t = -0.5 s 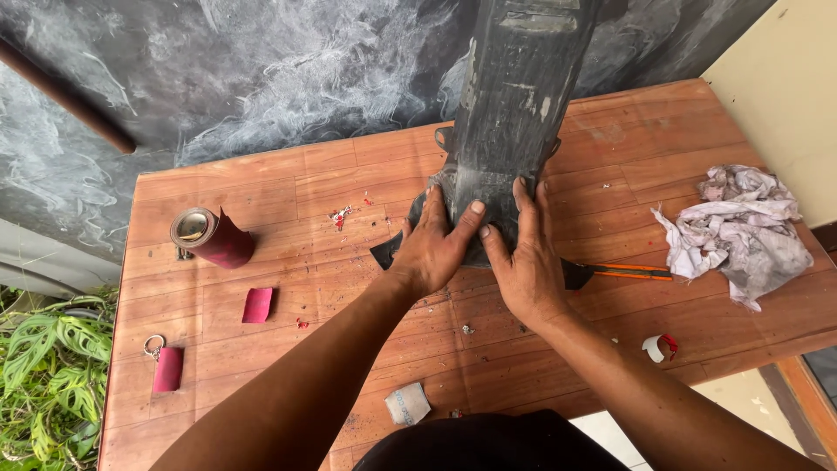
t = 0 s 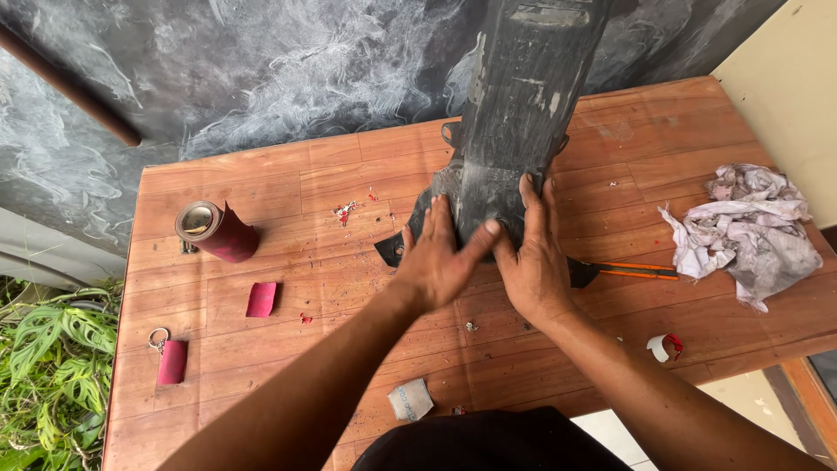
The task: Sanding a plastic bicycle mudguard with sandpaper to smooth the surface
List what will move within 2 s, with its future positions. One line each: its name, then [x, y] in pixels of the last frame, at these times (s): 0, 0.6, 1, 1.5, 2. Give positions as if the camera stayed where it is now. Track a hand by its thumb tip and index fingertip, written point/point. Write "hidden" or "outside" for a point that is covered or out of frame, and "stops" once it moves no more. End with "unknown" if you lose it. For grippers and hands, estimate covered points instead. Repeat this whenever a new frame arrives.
small whitish piece of sandpaper: hidden [446, 217] [447, 215] [449, 213] [445, 194]
left hand: [499, 217]/[444, 201] [515, 235]/[450, 222] [494, 188]/[440, 191] [537, 254]/[463, 214] [523, 227]/[456, 193]

